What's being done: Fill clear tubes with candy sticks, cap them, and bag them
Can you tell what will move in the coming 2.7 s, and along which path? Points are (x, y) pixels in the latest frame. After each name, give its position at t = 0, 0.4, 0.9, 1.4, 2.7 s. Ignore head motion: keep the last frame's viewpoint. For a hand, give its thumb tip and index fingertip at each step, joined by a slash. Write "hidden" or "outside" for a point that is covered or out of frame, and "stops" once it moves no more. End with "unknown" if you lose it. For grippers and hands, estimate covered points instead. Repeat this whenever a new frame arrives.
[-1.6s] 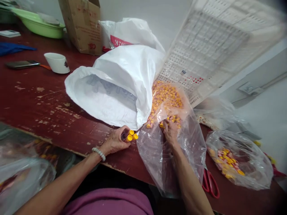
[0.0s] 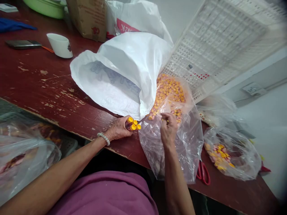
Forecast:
bunch of clear tubes: (132, 125) (132, 125) (132, 125) (127, 126) (113, 134)
candy stick with yellow cap: hidden (170, 120) (129, 125) hidden hidden
left hand: (131, 132)/(132, 126) (131, 132)/(132, 126) (133, 131)/(131, 126) (132, 132)/(133, 125) (119, 146)/(119, 138)
right hand: (163, 120)/(158, 115) (166, 118)/(168, 116) (132, 127)/(132, 124) (122, 104)/(125, 97) (114, 148)/(120, 123)

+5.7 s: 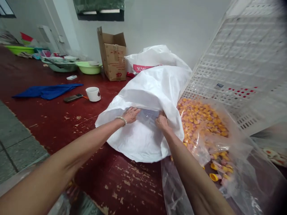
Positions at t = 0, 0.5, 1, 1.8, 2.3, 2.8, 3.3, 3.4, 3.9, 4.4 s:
bunch of clear tubes: hidden hidden hidden hidden hidden (145, 138) (140, 147) (139, 146) (149, 149) (145, 155)
white woven sack: (146, 107) (152, 109) (148, 107) (146, 113) stops
left hand: (133, 117)/(140, 111) (156, 100)/(154, 95) unknown

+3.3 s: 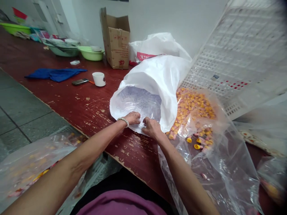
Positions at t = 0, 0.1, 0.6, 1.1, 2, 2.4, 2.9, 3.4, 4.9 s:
bunch of clear tubes: (141, 123) (140, 122) (148, 123) (145, 127) (140, 131) (144, 133) (144, 134) (141, 134) (140, 135)
left hand: (139, 122)/(139, 119) (138, 121)/(138, 118) (145, 127)/(143, 123) (142, 131)/(142, 128) (140, 135)/(142, 130) (140, 136)/(143, 135) (147, 143)/(149, 134) (147, 140)/(145, 131) (148, 142)/(145, 132)
right hand: (145, 128)/(144, 123) (146, 129)/(143, 124) (150, 124)/(155, 121) (144, 129)/(149, 125) (140, 136)/(143, 132) (141, 135)/(146, 130) (139, 134)/(149, 126) (133, 147)/(147, 129) (153, 149)/(146, 139)

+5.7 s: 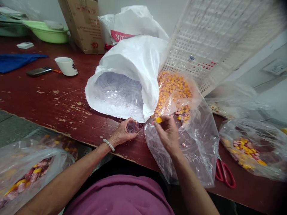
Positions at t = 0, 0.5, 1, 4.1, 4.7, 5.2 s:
candy stick with yellow cap: (158, 120) (141, 126) (140, 127) (141, 129) (143, 127) hidden
candy stick with yellow cap: hidden hidden (175, 118) (136, 125) (139, 124) hidden
candy stick with yellow cap: hidden hidden hidden hidden (181, 113) (143, 126)
right hand: (158, 123)/(161, 118) (139, 133)/(139, 127) (174, 118)/(174, 118) unknown

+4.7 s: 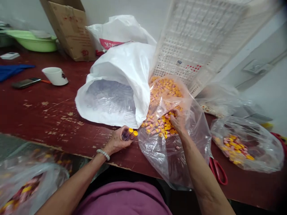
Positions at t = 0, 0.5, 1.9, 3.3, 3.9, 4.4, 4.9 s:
bunch of clear tubes: (129, 134) (128, 135) (130, 134) (130, 135) (130, 135) (128, 135) (124, 138)
candy stick with yellow cap: (172, 116) (134, 133) hidden hidden hidden hidden hidden
candy stick with yellow cap: hidden hidden hidden hidden (171, 129) (124, 137) hidden
right hand: (171, 114)/(169, 111) (139, 135)/(134, 131) (131, 116)/(128, 114) (165, 138)/(162, 132) (169, 128)/(166, 124) (130, 130)/(128, 124) (118, 117)/(120, 109)

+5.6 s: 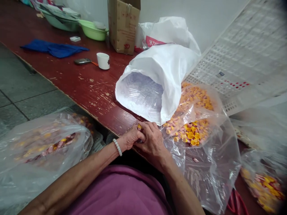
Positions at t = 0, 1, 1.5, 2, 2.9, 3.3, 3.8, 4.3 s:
bunch of clear tubes: (140, 133) (57, 138) hidden hidden hidden hidden hidden hidden
bunch of clear tubes: hidden hidden hidden hidden hidden (140, 99) (143, 100) (142, 107)
left hand: (145, 140)/(147, 134) (61, 143)/(57, 138) (71, 137)/(66, 141) (100, 115)/(103, 112) (132, 97)/(138, 96) (138, 97)/(136, 96) (138, 101)/(140, 97) (143, 112)/(147, 102)
right hand: (135, 140)/(137, 125) (119, 151)/(116, 139) (124, 144)/(119, 136) (157, 107)/(152, 101) (149, 103)/(143, 100) (148, 102)/(143, 102) (148, 105)/(145, 100) (140, 106)/(141, 102)

